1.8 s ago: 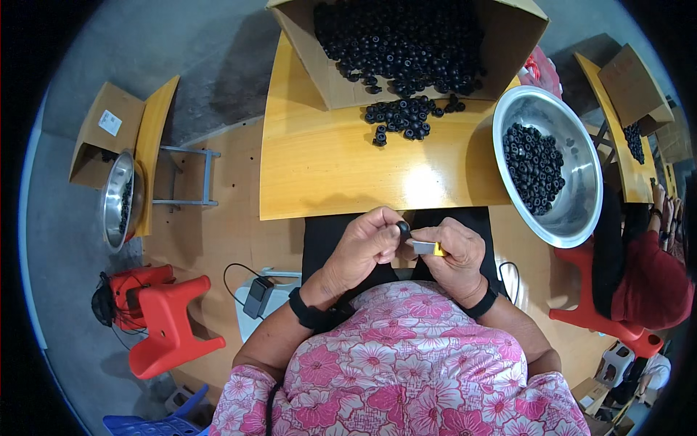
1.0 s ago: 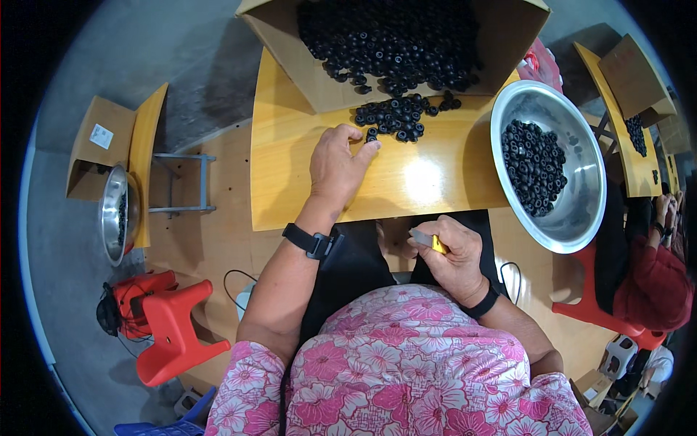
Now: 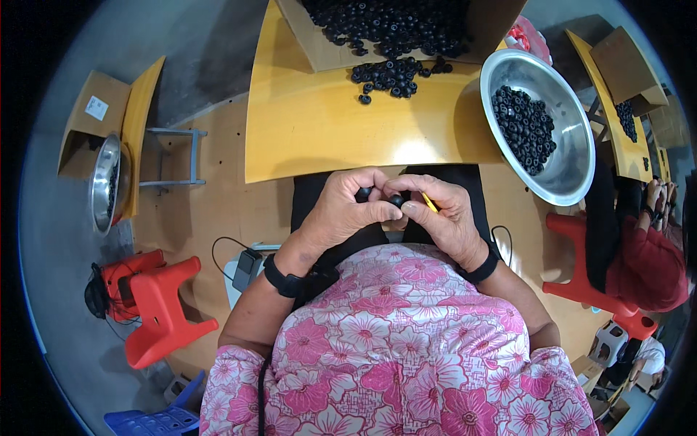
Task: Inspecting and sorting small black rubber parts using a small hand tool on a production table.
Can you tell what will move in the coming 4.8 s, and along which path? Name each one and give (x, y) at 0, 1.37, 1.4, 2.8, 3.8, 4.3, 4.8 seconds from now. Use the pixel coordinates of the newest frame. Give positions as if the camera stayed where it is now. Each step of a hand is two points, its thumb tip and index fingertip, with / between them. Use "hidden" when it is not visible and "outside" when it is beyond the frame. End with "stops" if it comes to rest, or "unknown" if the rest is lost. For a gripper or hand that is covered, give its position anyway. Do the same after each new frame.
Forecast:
yellow utility knife: (428, 202) (423, 253) (421, 257) (411, 259) (405, 255) (422, 207) (432, 248)
black rubber ring: (363, 195) (358, 249) (358, 249) (352, 254) (351, 254) (352, 247) (357, 244)
black rubber ring: (396, 201) (403, 246) (404, 245) (398, 250) (394, 248) (394, 245) (399, 248)
left hand: (401, 214)/(391, 201) (404, 253)/(400, 241) (404, 253)/(400, 240) (396, 254)/(395, 243) (391, 253)/(392, 241) (391, 252)/(390, 240) (397, 253)/(391, 239)
right hand: (404, 208)/(391, 185) (426, 265)/(422, 252) (424, 267)/(422, 253) (413, 270)/(416, 253) (409, 269)/(412, 249) (431, 222)/(429, 214) (409, 257)/(405, 236)

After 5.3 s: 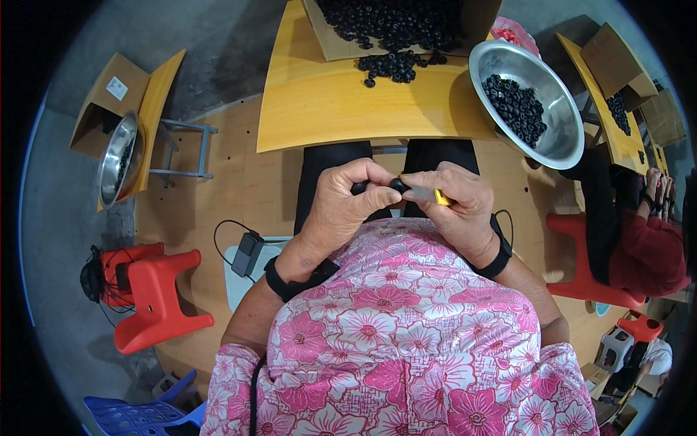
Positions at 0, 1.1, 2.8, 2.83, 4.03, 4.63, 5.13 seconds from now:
yellow utility knife: (431, 195) (407, 188) (402, 195) (402, 195) (436, 179) (423, 196) (421, 190)
left hand: (400, 196)/(395, 190) (394, 189)/(389, 178) (393, 197)/(390, 184) (393, 197)/(390, 184) (391, 197)/(388, 187) (391, 191)/(390, 190) (389, 184)/(389, 177)
right hand: (417, 201)/(407, 180) (407, 201)/(407, 181) (405, 207)/(404, 186) (405, 207)/(404, 186) (415, 187)/(409, 168) (410, 198)/(398, 178) (405, 202)/(410, 188)

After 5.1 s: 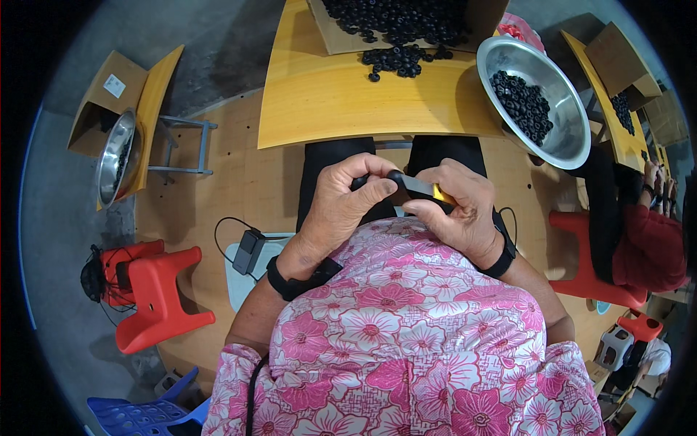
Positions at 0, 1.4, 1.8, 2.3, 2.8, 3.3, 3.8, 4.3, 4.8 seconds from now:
yellow utility knife: (429, 190) hidden (407, 194) (405, 201) (408, 195) (405, 196) (422, 174) (420, 200) (439, 173)
black rubber ring: (358, 183) (358, 191) (359, 191) (360, 191) (358, 192) (357, 191) (359, 190) (368, 182) (398, 153)
black rubber ring: (395, 178) (398, 183) (397, 186) (397, 189) (396, 186) (395, 186) (394, 189) (395, 184) (419, 167)
left hand: (396, 184)/(396, 175) (401, 197)/(397, 185) (398, 197)/(393, 187) (401, 200)/(395, 188) (399, 196)/(393, 187) (398, 197)/(392, 188) (393, 198)/(390, 192) (392, 183)/(392, 182) (418, 153)/(419, 156)

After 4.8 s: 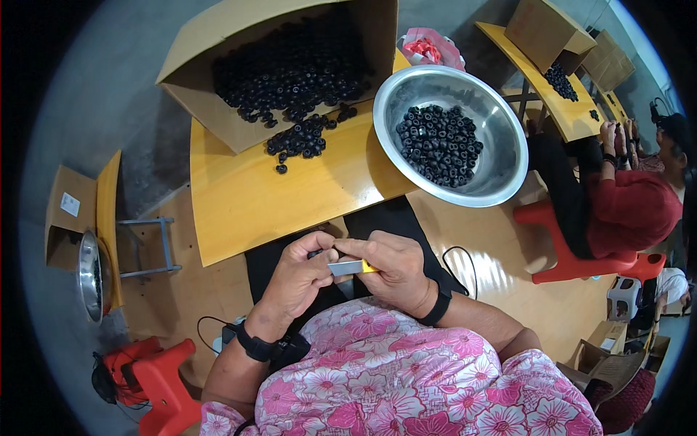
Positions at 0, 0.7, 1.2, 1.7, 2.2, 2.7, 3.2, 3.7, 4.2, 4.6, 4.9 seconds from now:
yellow utility knife: (355, 267) (406, 237) (399, 241) (411, 237) (398, 233) (383, 237) (372, 239) (335, 266) (338, 259) (330, 276) (328, 283)
black rubber ring: (314, 255) (332, 240) (336, 230) hidden hidden hidden hidden hidden hidden hidden hidden
black rubber ring: (336, 264) (362, 232) hidden hidden hidden hidden hidden hidden hidden hidden hidden
black rubber ring: (281, 169) (281, 169) (281, 169) (281, 169) (282, 168) (282, 168) (298, 224) (315, 264) (310, 269) stops
left hand: (333, 249)/(336, 249) (358, 234)/(363, 229) (357, 224)/(362, 224) (414, 127)/(423, 118) (295, 135)/(299, 124) (287, 175)/(285, 160) (301, 228)/(299, 221) (318, 271)/(319, 253) (308, 276)/(307, 257) (300, 273)/(308, 259) (303, 276)/(313, 262)
right hand: (351, 265)/(341, 242) (375, 235)/(372, 219) (371, 241)/(364, 221) (380, 236)/(387, 231) (373, 239)/(375, 230) (362, 243)/(362, 235) (360, 249)/(357, 244) (342, 274)/(339, 273) (344, 267)/(338, 267) (335, 285)/(335, 277) (332, 292)/(334, 281)

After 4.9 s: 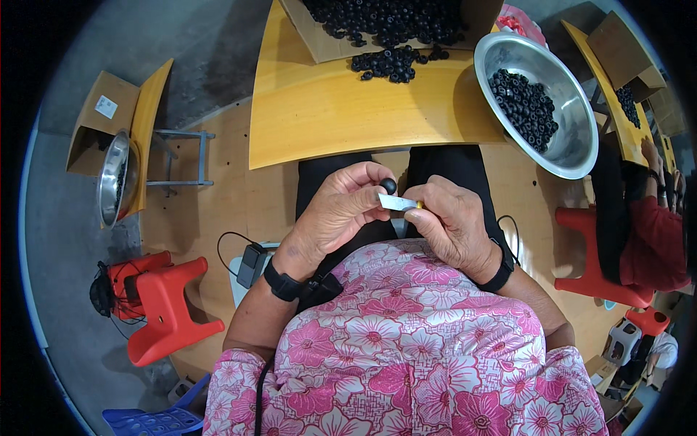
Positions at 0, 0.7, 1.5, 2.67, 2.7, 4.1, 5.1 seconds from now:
yellow utility knife: (404, 204) (404, 201) (405, 202) (446, 185) (445, 188) (424, 207) (409, 194)
black rubber ring: (388, 186) (392, 190) (393, 192) (394, 189) (396, 189) (406, 178) (399, 183)
left hand: (378, 190)/(390, 179) (388, 197)/(395, 184) (388, 198)/(395, 186) (388, 193)/(395, 186) (388, 194)/(395, 185) (399, 181)/(405, 178) (399, 190)/(401, 180)
right hand: (407, 214)/(409, 204) (407, 211)/(409, 202) (410, 211)/(410, 203) (416, 190)/(418, 175) (416, 190)/(418, 172) (423, 200)/(414, 177) (408, 205)/(416, 190)

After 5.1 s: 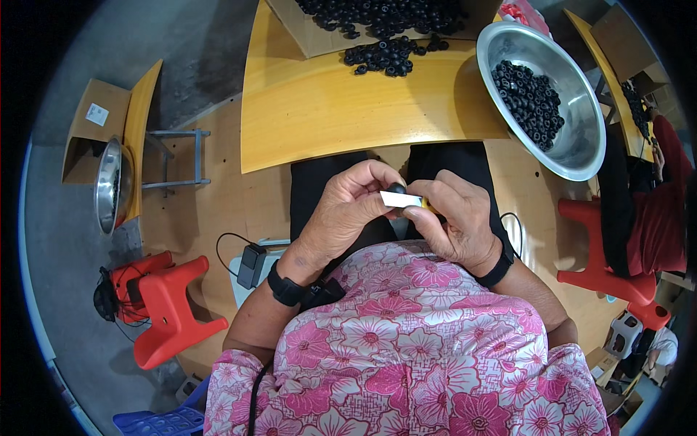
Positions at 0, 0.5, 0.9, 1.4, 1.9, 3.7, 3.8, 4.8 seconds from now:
yellow utility knife: (407, 201) (407, 202) (408, 192) (423, 184) (425, 180) (409, 206) (409, 205) (406, 200)
black rubber ring: (360, 70) (360, 70) (360, 70) (360, 70) hidden (355, 193) stops
left hand: (396, 197)/(399, 185) (395, 198)/(401, 188) (397, 200)/(400, 191) (358, 127)/(367, 130) (363, 75)/(359, 68) (391, 194)/(396, 180) (390, 195)/(396, 180) (389, 194)/(390, 184)
right hand: (406, 211)/(415, 195) (406, 213)/(415, 197) (409, 203)/(416, 192) (425, 193)/(426, 191) (425, 187)/(424, 183) (408, 219)/(414, 205) (409, 217)/(415, 203) (408, 211)/(415, 200)

